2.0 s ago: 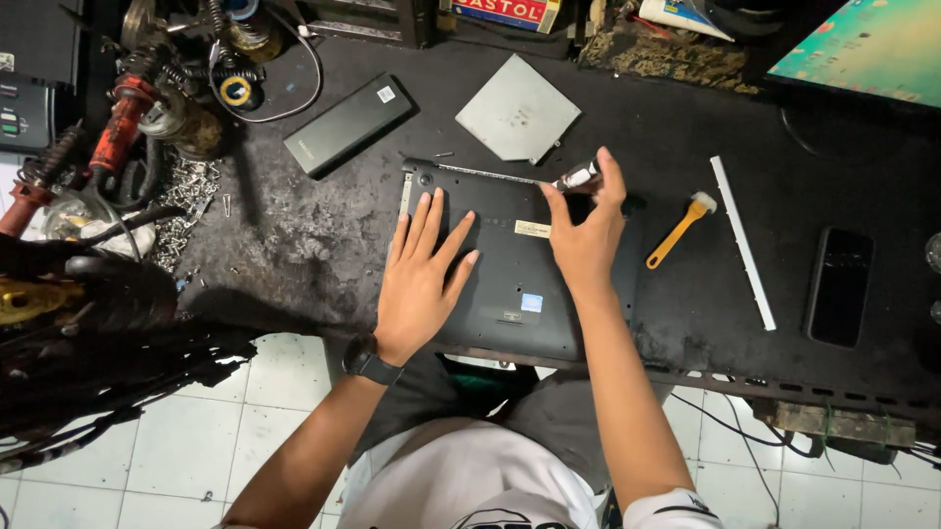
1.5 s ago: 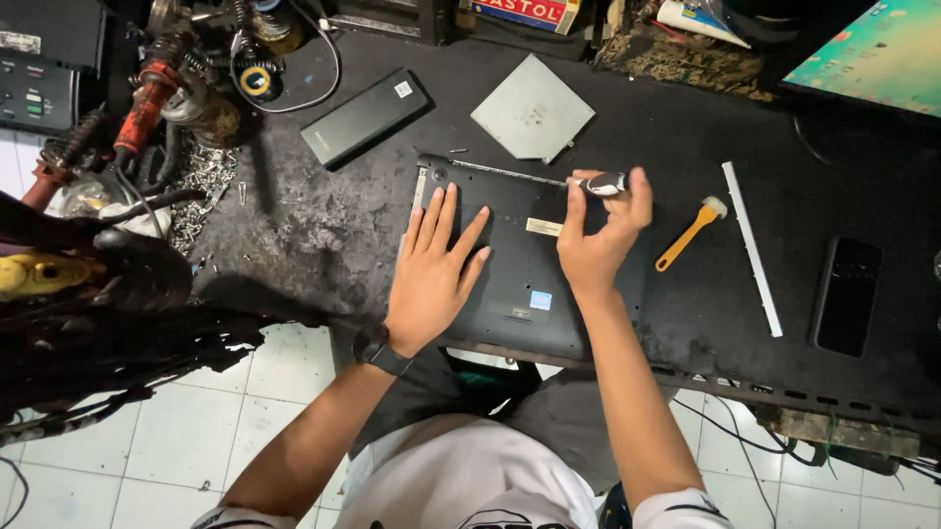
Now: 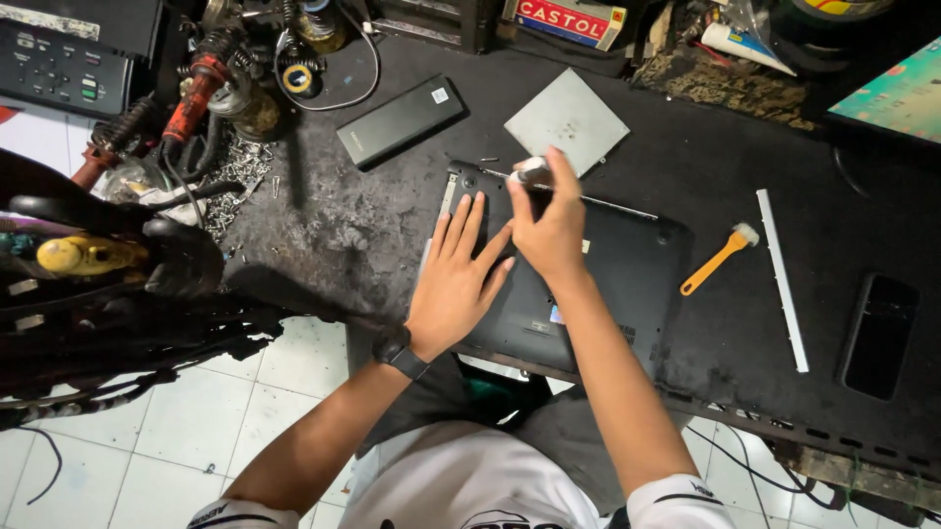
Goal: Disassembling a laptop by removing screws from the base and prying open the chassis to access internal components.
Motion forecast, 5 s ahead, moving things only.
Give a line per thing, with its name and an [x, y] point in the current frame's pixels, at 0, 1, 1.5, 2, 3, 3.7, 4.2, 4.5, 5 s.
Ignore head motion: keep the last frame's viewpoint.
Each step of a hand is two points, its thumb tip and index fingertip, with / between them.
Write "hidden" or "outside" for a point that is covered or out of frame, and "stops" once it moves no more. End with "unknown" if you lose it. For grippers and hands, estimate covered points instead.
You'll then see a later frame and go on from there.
black and white screwdriver: [531, 173] [471, 150] [468, 152] [614, 279] [566, 305] [595, 315] [721, 346] [707, 327] [702, 329]
right hand: [504, 184]/[544, 151] [452, 162]/[474, 111] [458, 163]/[469, 123] [592, 284]/[667, 261] [552, 307]/[577, 300] [558, 303]/[579, 315] [690, 336]/[770, 351] [678, 325]/[750, 322] [673, 330]/[742, 318]

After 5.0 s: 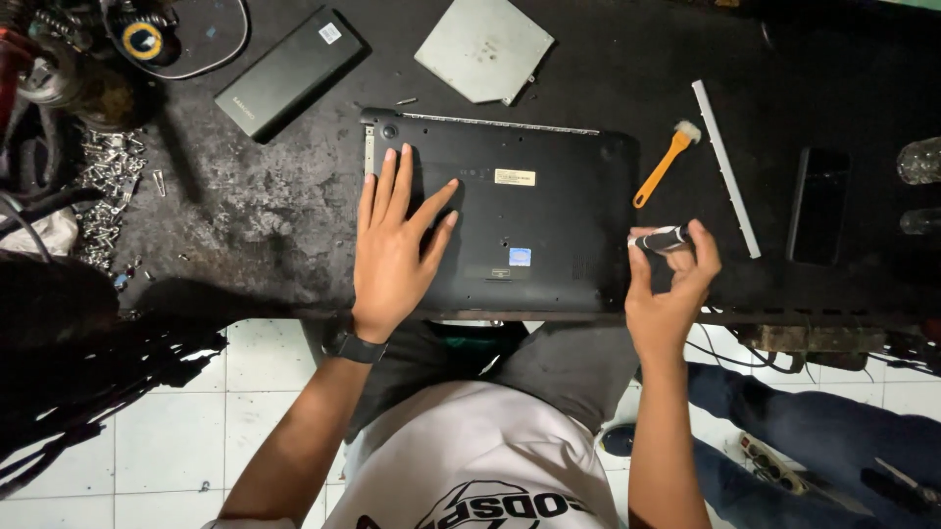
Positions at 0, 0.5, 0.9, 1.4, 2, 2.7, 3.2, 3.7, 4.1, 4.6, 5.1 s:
black and white screwdriver: [660, 240] [661, 241] [689, 303] [664, 307] [653, 316] [654, 315] [668, 310] [608, 300] [584, 301] [576, 304] [582, 299]
right hand: [633, 247]/[698, 221] [629, 249]/[702, 223] [660, 300]/[742, 308] [625, 305]/[701, 307] [628, 304]/[691, 314] [621, 306]/[695, 309] [633, 308]/[718, 303] [580, 304]/[652, 287] [567, 304]/[600, 293] [559, 310]/[590, 297] [557, 306]/[606, 285]

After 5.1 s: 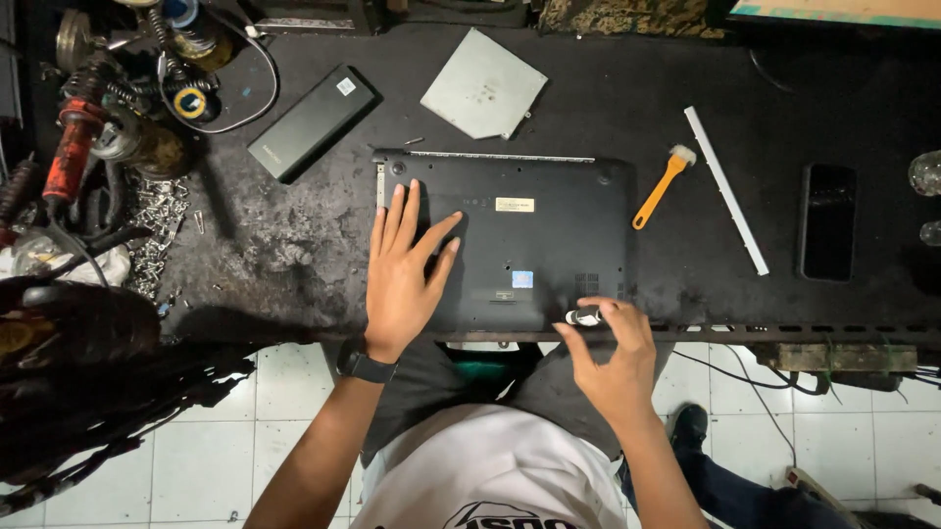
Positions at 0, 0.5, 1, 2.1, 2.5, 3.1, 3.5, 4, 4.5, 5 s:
black and white screwdriver: [584, 316] [613, 317] [523, 310] [495, 308] [428, 278] [394, 313] [392, 319] [414, 230] [381, 234] [521, 221]
left hand: [455, 241]/[459, 216] [457, 241]/[461, 216] [457, 239]/[462, 214] [441, 236]/[445, 206] [396, 288]/[406, 230] [380, 326]/[400, 221] [380, 330]/[395, 217] [387, 334]/[398, 198] [388, 330]/[392, 194] [420, 274]/[405, 204]
right hand: [562, 324]/[604, 302] [583, 323]/[654, 299] [502, 320]/[555, 289] [478, 321]/[488, 305] [417, 292]/[446, 252] [385, 323]/[382, 319] [390, 320]/[369, 324] [389, 255]/[429, 206] [376, 252]/[372, 232] [499, 237]/[564, 190]

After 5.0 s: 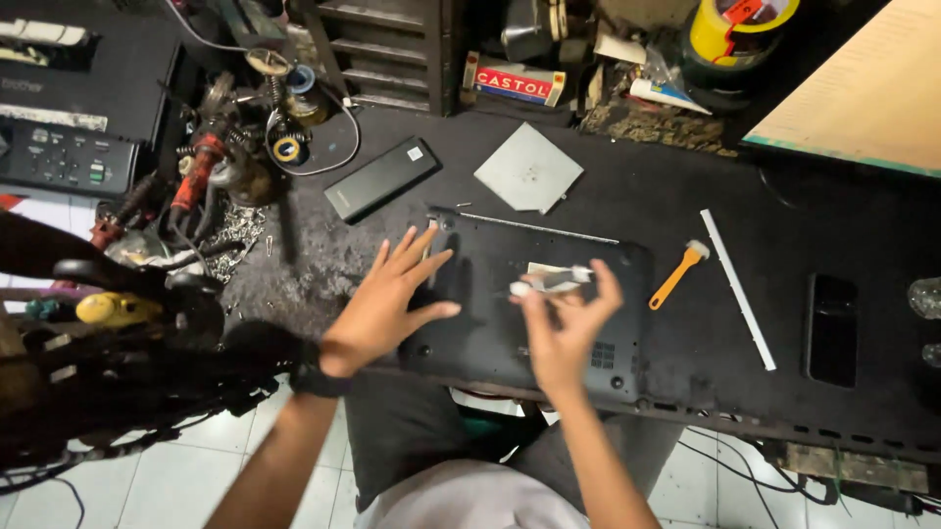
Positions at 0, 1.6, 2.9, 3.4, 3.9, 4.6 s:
black and white screwdriver: [551, 282] [612, 297] [622, 295] [589, 289] [555, 314] [553, 319]
left hand: [454, 317]/[451, 254] [473, 290]/[476, 265] [476, 287]/[481, 265] stops
right hand: [530, 294]/[592, 261] [589, 309]/[646, 266] [607, 312]/[656, 267] [569, 304]/[626, 268] [536, 319]/[571, 297] [540, 319]/[555, 310]

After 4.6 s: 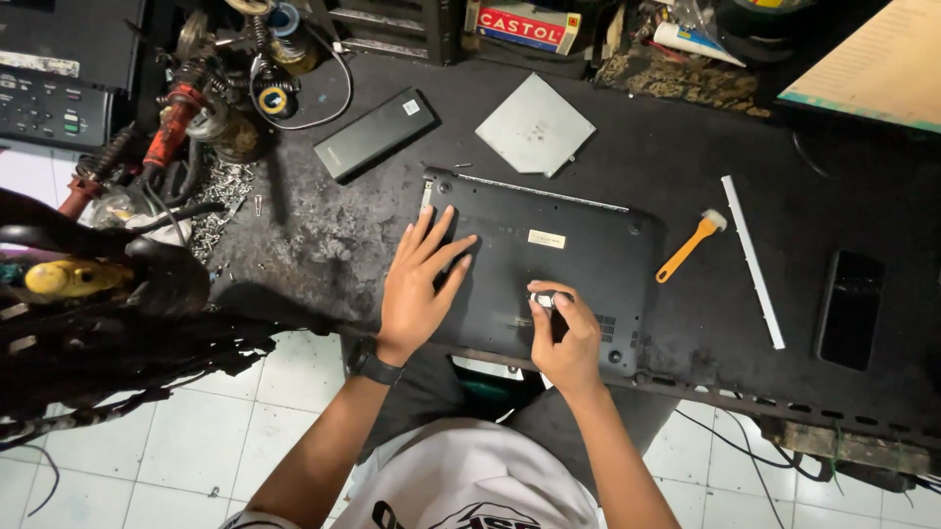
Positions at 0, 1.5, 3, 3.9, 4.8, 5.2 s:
black and white screwdriver: [547, 300] [659, 307] [706, 141] [704, 139] [696, 110] [698, 94]
black laptop bottom cover: [529, 273] [528, 268] [600, 61] [602, 61] [587, 35] [588, 26]
left hand: [468, 257]/[474, 236] [432, 264]/[417, 216] [478, 50]/[443, 26] [481, 56]/[445, 31] [467, 35]/[424, 24] [469, 30]/[425, 29]
right hand: [534, 298]/[548, 292] [651, 283]/[645, 270] [687, 97]/[725, 118] [678, 100]/[718, 117] [671, 75]/[713, 83] [671, 69]/[718, 75]

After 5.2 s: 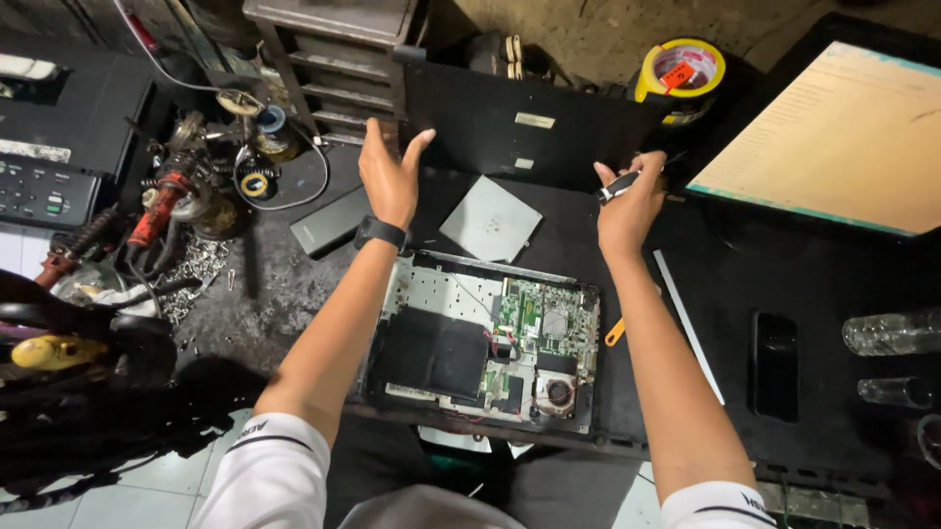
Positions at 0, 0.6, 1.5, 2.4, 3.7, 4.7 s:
black and white screwdriver: [620, 185] [626, 182] [605, 208] [507, 236] [619, 267] [605, 359]
black laptop bottom cover: [529, 131] [531, 132] [528, 129] [522, 128] [500, 177] [500, 177]
left hand: [430, 133]/[393, 131] [432, 131]/[388, 122] [425, 130]/[399, 132] [417, 131]/[399, 140] [456, 345]/[462, 328] [452, 342]/[457, 336]
right hand: [597, 166]/[633, 172] [602, 160]/[636, 166] [596, 181]/[613, 193] [479, 252]/[505, 189] [599, 241]/[617, 250] [628, 357]/[616, 344]

